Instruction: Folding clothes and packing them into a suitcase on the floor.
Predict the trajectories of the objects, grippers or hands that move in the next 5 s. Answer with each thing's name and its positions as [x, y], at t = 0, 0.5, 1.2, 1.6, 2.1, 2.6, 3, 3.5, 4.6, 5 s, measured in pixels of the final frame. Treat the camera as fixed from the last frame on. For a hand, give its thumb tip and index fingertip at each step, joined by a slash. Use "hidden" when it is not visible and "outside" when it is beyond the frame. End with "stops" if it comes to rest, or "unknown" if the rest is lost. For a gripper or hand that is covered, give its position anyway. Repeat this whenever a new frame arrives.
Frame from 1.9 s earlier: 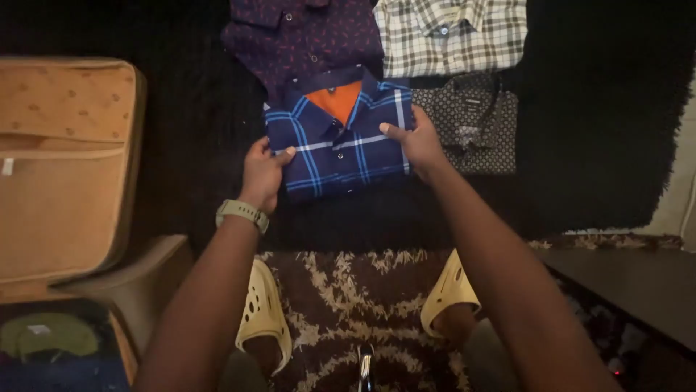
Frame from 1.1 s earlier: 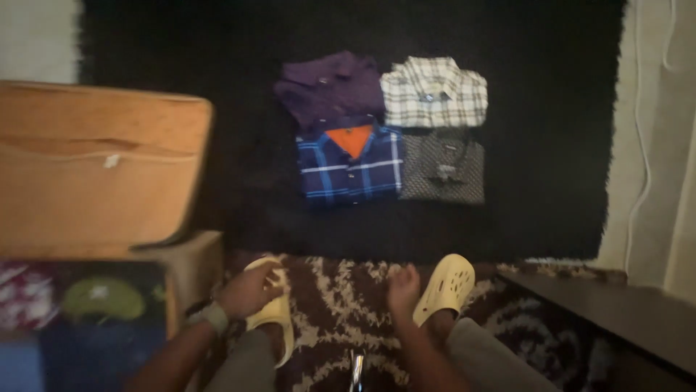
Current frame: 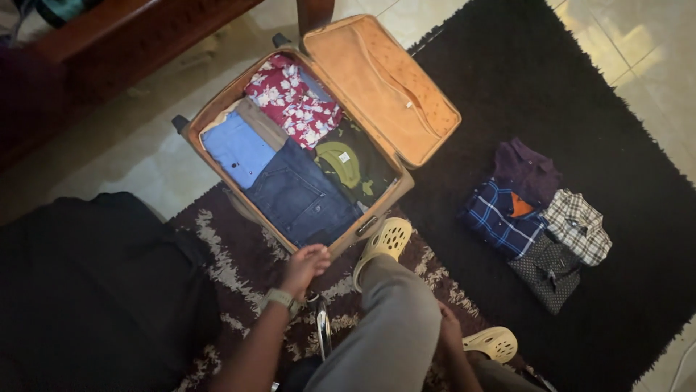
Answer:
green camouflage T-shirt: [352, 166] [352, 166] [347, 160] [337, 198] outside outside outside outside outside outside
left hand: [324, 250]/[325, 249] [349, 187]/[339, 187] [348, 163]/[344, 161] [320, 199]/[329, 190] outside outside outside outside outside outside
right hand: [433, 310]/[430, 303] [438, 255]/[436, 250] [408, 225]/[411, 218] [461, 272]/[460, 260] outside outside outside outside outside outside

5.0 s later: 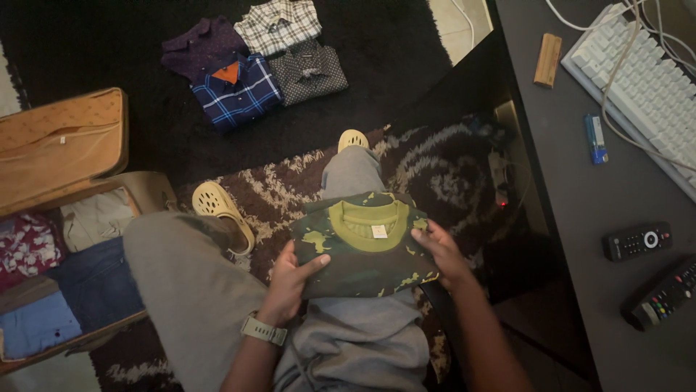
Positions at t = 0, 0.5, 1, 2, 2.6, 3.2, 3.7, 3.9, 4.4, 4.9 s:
green camouflage T-shirt: [364, 247] [372, 266] [364, 324] outside [368, 346] [326, 221] [304, 154] [308, 168] [311, 174] [317, 165]
left hand: [326, 257]/[318, 234] [309, 283]/[307, 258] [258, 386]/[274, 344] outside outside/[301, 375] [286, 219]/[274, 228] [277, 164]/[261, 164] [286, 187]/[269, 187] [288, 220]/[279, 215] [297, 186]/[298, 173]
right hand: [415, 232]/[408, 221] [443, 269]/[428, 244] [444, 350]/[423, 319] [437, 391]/outside [395, 365]/[375, 350] [328, 207]/[329, 204] [302, 149]/[307, 152] [313, 173]/[321, 179] [336, 211]/[336, 211] [336, 178]/[330, 163]

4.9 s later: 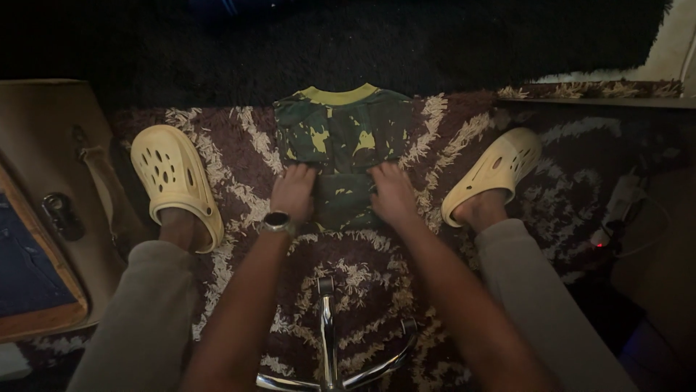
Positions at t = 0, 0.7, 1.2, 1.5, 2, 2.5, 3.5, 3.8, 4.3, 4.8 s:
green camouflage T-shirt: [344, 159] [340, 171] [339, 152] [345, 150] [329, 191] [341, 154] [343, 160] [339, 167] [345, 137] [344, 136]
left hand: [307, 196]/[313, 174] [314, 270]/[319, 261] [301, 238]/[295, 212] [305, 216]/[308, 204] [311, 307]/[320, 290] [313, 300]/[314, 293] [322, 308]/[320, 290] [329, 208]/[319, 196] [345, 190]/[329, 169] [336, 186]/[315, 152]
right hand: [374, 197]/[370, 171] [387, 259]/[375, 249] [371, 227]/[370, 204] [372, 222]/[364, 207] [383, 295]/[377, 288] [385, 292]/[382, 284] [354, 271]/[355, 272] [335, 151]/[339, 143] [317, 83]/[331, 85] [307, 87]/[323, 63]

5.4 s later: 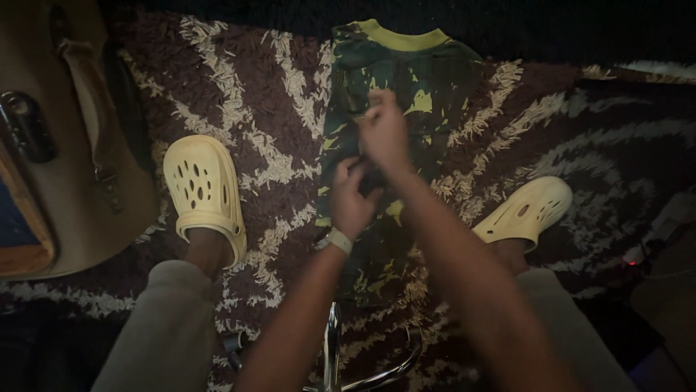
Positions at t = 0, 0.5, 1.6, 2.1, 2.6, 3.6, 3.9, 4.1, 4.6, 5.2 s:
green camouflage T-shirt: [383, 163] [382, 166] [370, 156] [370, 156] [369, 165] [404, 182] [398, 159] [390, 156] [388, 150] [384, 150]
left hand: [378, 190]/[365, 161] [356, 182]/[355, 149] [345, 129]/[321, 50] [347, 134]/[327, 53] [341, 143]/[319, 85] [366, 275]/[361, 275] [346, 266]/[341, 276] [351, 263]/[341, 266] [350, 273]/[335, 264] [347, 286]/[342, 279]
right hand: [368, 119]/[375, 93] [426, 126]/[447, 98] [415, 100]/[450, 73] [367, 53]/[386, 11] [341, 46]/[353, 32] [366, 60]/[378, 49] [366, 40]/[373, 37] [362, 52]/[369, 47] [377, 55]/[384, 56] [364, 247]/[374, 244]

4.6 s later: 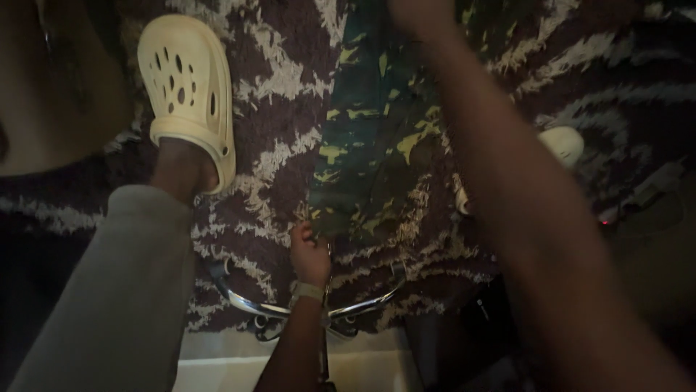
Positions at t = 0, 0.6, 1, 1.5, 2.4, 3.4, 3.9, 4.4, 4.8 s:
green camouflage T-shirt: [386, 109] [378, 111] [377, 114] [384, 113] [386, 104] [385, 103] [385, 86] [369, 67] [375, 74]
left hand: [324, 234]/[308, 223] [319, 247]/[315, 239] [316, 258]/[317, 253] [315, 257]/[314, 250] [313, 246]/[313, 243] [311, 231]/[301, 233] [311, 235]/[308, 231] [313, 222]/[310, 211] [317, 236]/[311, 214]
right hand: outside [342, 209]/[352, 209] [338, 229]/[339, 216] [319, 226]/[323, 219] [336, 171]/[336, 165] [381, 69]/[400, 71] unknown

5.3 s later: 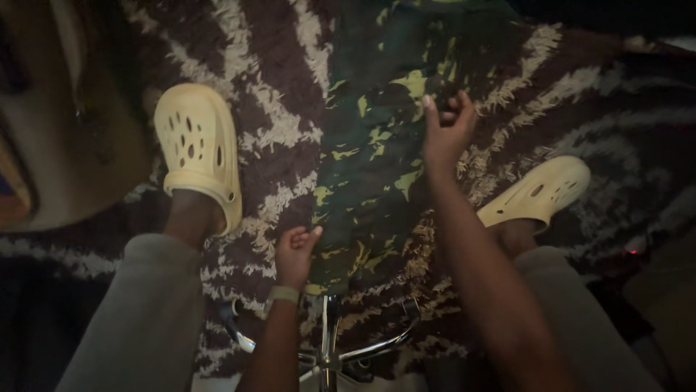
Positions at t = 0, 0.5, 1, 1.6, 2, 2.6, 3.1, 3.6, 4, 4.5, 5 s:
green camouflage T-shirt: [383, 136] [378, 130] [373, 131] [395, 127] [392, 126] [393, 128] [379, 142] [366, 168] [378, 172] [378, 184] [376, 186]
left hand: [318, 233]/[304, 228] [331, 125]/[312, 123] [327, 125]/[313, 120] [387, 134]/[378, 101] [370, 136]/[380, 95] [368, 135]/[388, 103] [356, 157]/[358, 127] [291, 271]/[278, 268] [302, 278]/[291, 274] [308, 291]/[308, 281] [318, 308]/[320, 298]
right hand: [423, 98]/[456, 83] [413, 67]/[442, 60] [422, 71]/[454, 47] [346, 186]/[361, 173] [332, 238]/[342, 221] [319, 255]/[334, 224] [340, 229]/[339, 224] [326, 277]/[327, 271] [317, 295]/[321, 275] [313, 301]/[317, 282] [330, 301]/[333, 296]

